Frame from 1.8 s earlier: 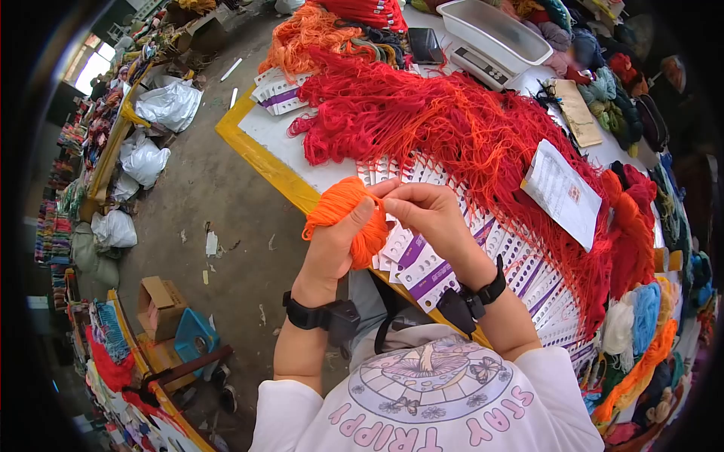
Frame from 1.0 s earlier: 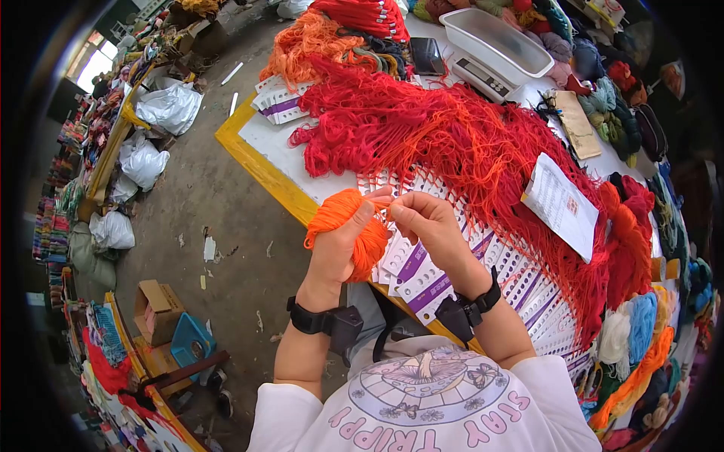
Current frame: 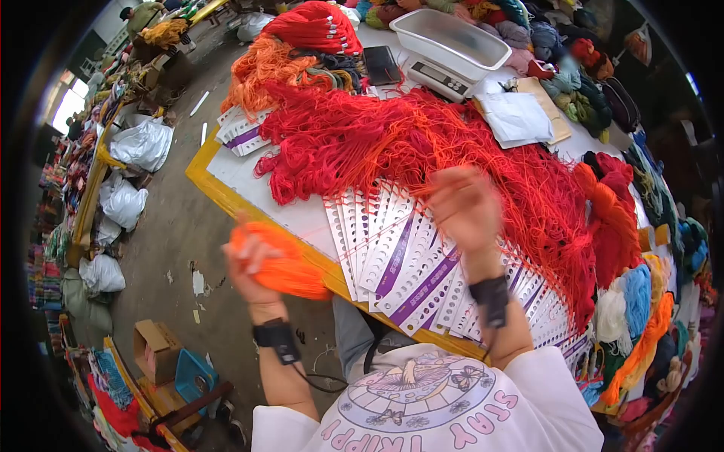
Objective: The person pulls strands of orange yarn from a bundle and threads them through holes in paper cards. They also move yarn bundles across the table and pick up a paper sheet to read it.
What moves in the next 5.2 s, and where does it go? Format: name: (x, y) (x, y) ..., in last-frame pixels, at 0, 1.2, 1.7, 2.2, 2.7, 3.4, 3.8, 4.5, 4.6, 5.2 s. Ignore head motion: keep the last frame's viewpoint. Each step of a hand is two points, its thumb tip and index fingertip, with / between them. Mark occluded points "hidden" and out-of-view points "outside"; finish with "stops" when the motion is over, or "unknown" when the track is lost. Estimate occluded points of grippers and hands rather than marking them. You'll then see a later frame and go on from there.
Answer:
orange yarn bundle: (277, 262) (292, 235) (290, 237) (289, 234) (294, 235) (283, 232) (284, 233) (222, 245) (247, 241) (303, 225)
orange yarn strand: (362, 232) (332, 211) (330, 211) (332, 209) (334, 210) (318, 213) (323, 209) (283, 219) hidden hidden
left hand: (227, 245)/(243, 213) (322, 208)/(328, 220) (325, 212)/(327, 212) (322, 215)/(323, 217) (326, 213)/(331, 224) (302, 212)/(303, 212) (310, 212)/(316, 212) (209, 223)/(229, 214) (261, 210)/(293, 203) (331, 196)/(346, 194)
right hand: (480, 176)/(473, 178) (338, 212)/(338, 209) (336, 214)/(336, 212) (341, 208)/(341, 207) (339, 210)/(342, 208) (338, 213)/(345, 211) (336, 206)/(350, 214) (331, 210)/(331, 207) (317, 223)/(315, 218) (353, 208)/(348, 209)

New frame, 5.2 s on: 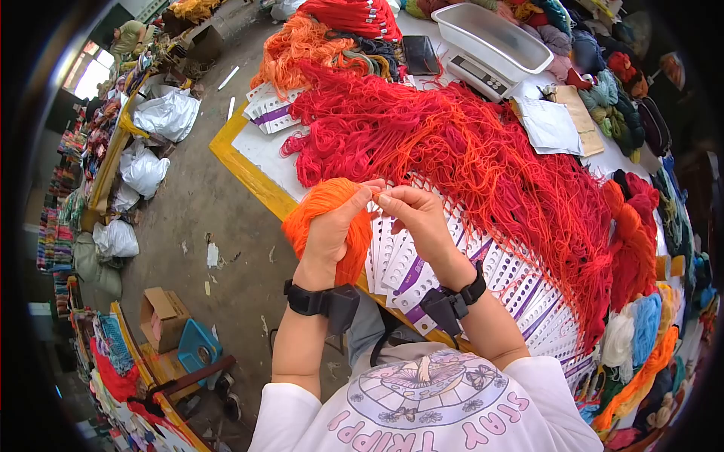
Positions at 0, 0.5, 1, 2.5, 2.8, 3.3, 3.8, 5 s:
orange yarn bundle: (329, 212) (305, 218) (314, 214) (287, 217) (241, 223) (310, 200) (296, 203) (313, 218)
orange yarn strand: (377, 194) (394, 186) (369, 196) (336, 201) (319, 204) (355, 199) (347, 201) (364, 192)
left hand: (361, 186)/(377, 184) (351, 186)/(356, 192) (363, 198)/(364, 201) (282, 178)/(287, 186) (225, 192)/(237, 186) (336, 193)/(333, 186) (328, 195)/(324, 194) (358, 206)/(358, 199)
right hand: (383, 200)/(377, 200) (435, 156)/(426, 156) (380, 195)/(381, 200) (383, 181)/(383, 183) (380, 190)/(380, 184) (381, 213)/(388, 181) (383, 213)/(387, 183) (385, 179)/(383, 182)

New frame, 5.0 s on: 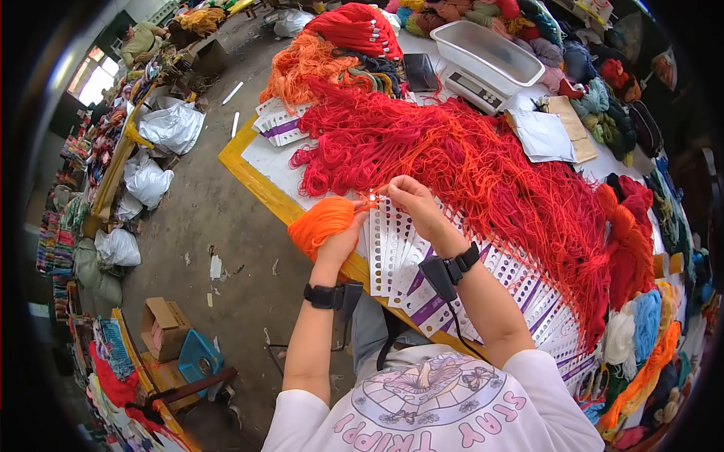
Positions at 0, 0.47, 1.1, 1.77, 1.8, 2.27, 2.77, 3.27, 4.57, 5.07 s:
orange yarn bundle: (322, 224) (321, 222) (234, 251) (326, 226) (326, 226) (328, 228) (327, 229) (324, 226) (346, 230) (301, 238)
orange yarn strand: (371, 200) (368, 208) (330, 222) (375, 201) (375, 200) (421, 175) hidden hidden hidden hidden
orange yarn strand: hidden hidden hidden hidden hidden hidden hidden hidden (384, 216) (465, 207)
left hand: (365, 213)/(365, 206) (347, 205)/(348, 205) (192, 228)/(196, 227) (364, 211)/(364, 213) (365, 211)/(364, 212) (366, 214)/(364, 214) (368, 213)/(366, 211) (355, 203)/(364, 206) (372, 210)/(382, 214) (285, 205)/(298, 203)
right hand: (391, 187)/(389, 190) (391, 222)/(397, 186) (391, 231)/(391, 195) (388, 177)/(388, 180) (390, 174)/(389, 178) (472, 128)/(464, 119) (572, 149)/(584, 137) (388, 224)/(390, 221) (392, 224)/(390, 222) (603, 187)/(594, 185)

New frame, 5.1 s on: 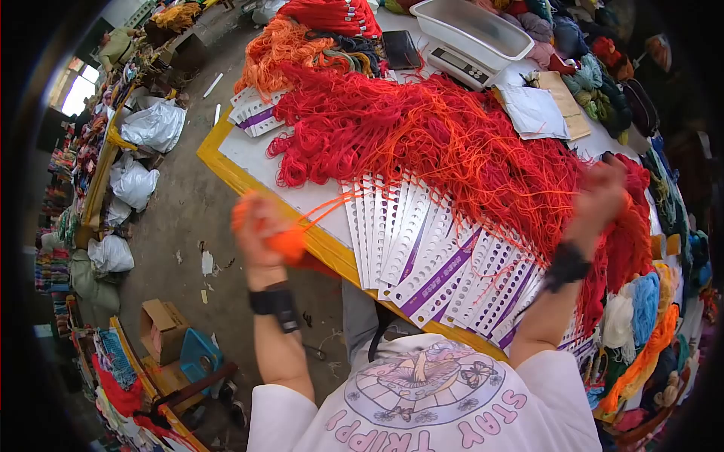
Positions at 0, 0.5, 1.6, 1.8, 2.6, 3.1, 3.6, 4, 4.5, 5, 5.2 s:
orange yarn bundle: (277, 235) (321, 215) (321, 218) (323, 215) (268, 218) (291, 225) (338, 222) (336, 223) (337, 224) (305, 227) (251, 236)
orange yarn strand: (452, 190) (378, 194) (376, 193) (372, 194) (329, 197) hidden hidden hidden hidden hidden hidden
orange yarn strand: hidden hidden hidden hidden hidden hidden hidden hidden hidden (365, 175) (511, 205)
left hand: (257, 202)/(271, 198) (371, 194)/(372, 193) (359, 195)/(365, 197) (366, 194)/(370, 195) (258, 184)/(261, 190) (324, 185)/(354, 181) (348, 180)/(379, 182) (346, 181)/(378, 181) (347, 180)/(380, 181) (285, 184)/(293, 181) (207, 202)/(216, 192)
right hand: (601, 168)/(592, 166) (386, 195)/(388, 196) (383, 195)/(385, 192) (380, 196)/(380, 191) (387, 183)/(390, 182) (358, 207)/(355, 204) (374, 203)/(370, 207) (374, 204)/(370, 201) (369, 209)/(364, 207) (478, 170)/(467, 177) (621, 192)/(618, 202)

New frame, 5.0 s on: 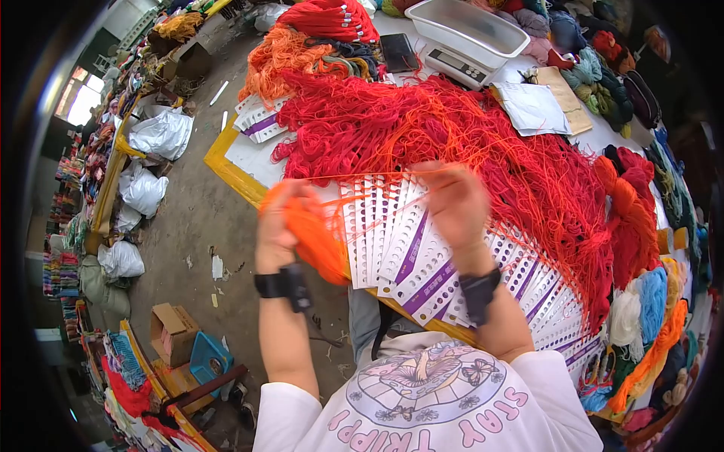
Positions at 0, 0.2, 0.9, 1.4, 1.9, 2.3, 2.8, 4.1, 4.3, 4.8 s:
orange yarn bundle: (308, 228) (256, 238) (327, 216) (328, 217) (329, 223) (334, 223) (329, 221) stops
orange yarn strand: (362, 176) (511, 202) (383, 194) (384, 192) (389, 198) (387, 200) (378, 200) (381, 192) (379, 194) (376, 197)
white punched paper card: (360, 235) (360, 235) (360, 235) (360, 235) (365, 236) (368, 236) (372, 237) (377, 227) stops
left hand: (287, 187)/(295, 184) (213, 206)/(222, 196) (375, 195)/(380, 197) (378, 189)/(380, 192) (392, 204)/(393, 196) (387, 206)/(386, 198) (371, 191)/(373, 192) (370, 198)/(374, 204) (369, 198)/(375, 199) (364, 189)/(369, 193)
right hand: (471, 167)/(460, 175) (622, 185)/(620, 195) (393, 196)/(394, 199) (394, 189)/(388, 187) (404, 182)/(383, 179) (404, 179)/(383, 177) (380, 206)/(382, 202) (388, 194)/(391, 196) (386, 197)/(389, 194) (385, 199)/(389, 196)

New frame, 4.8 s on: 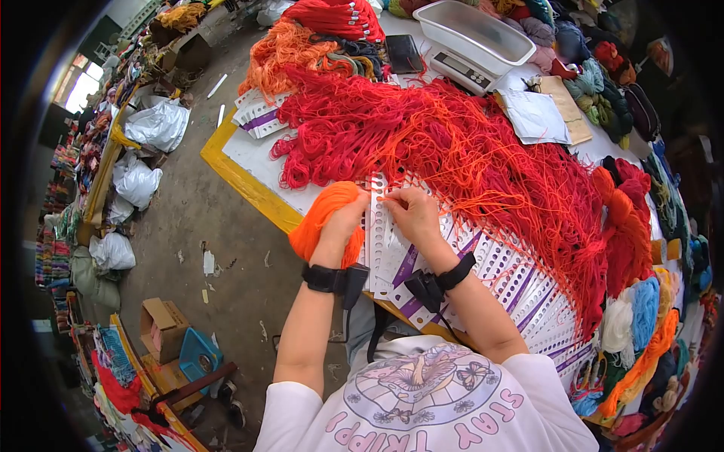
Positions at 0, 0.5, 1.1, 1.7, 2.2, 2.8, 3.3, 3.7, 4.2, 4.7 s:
orange yarn bundle: (326, 218) (334, 219) (200, 236) (358, 287) (358, 285) (365, 286) (332, 286) (139, 180) (323, 130) (335, 162)
orange yarn strand: (377, 199) (382, 199) (308, 206) (313, 208) (390, 146) (396, 142) stops
white punched paper card: (377, 231) (381, 239) (358, 240) (359, 232) stops
left hand: (365, 190)/(370, 194) (381, 205)/(379, 203) (171, 214)/(183, 206) (395, 285)/(401, 267) (399, 287)/(407, 271) (400, 286)/(407, 271) (352, 272)/(352, 257) unknown
right hand: (386, 202)/(390, 199) (386, 191)/(392, 199) (363, 205)/(366, 184) (315, 170)/(317, 174) (383, 130)/(374, 125) (425, 178)/(416, 160) (415, 257)/(410, 221) (421, 254)/(417, 223) (419, 198)/(418, 190) (418, 194)/(411, 196)

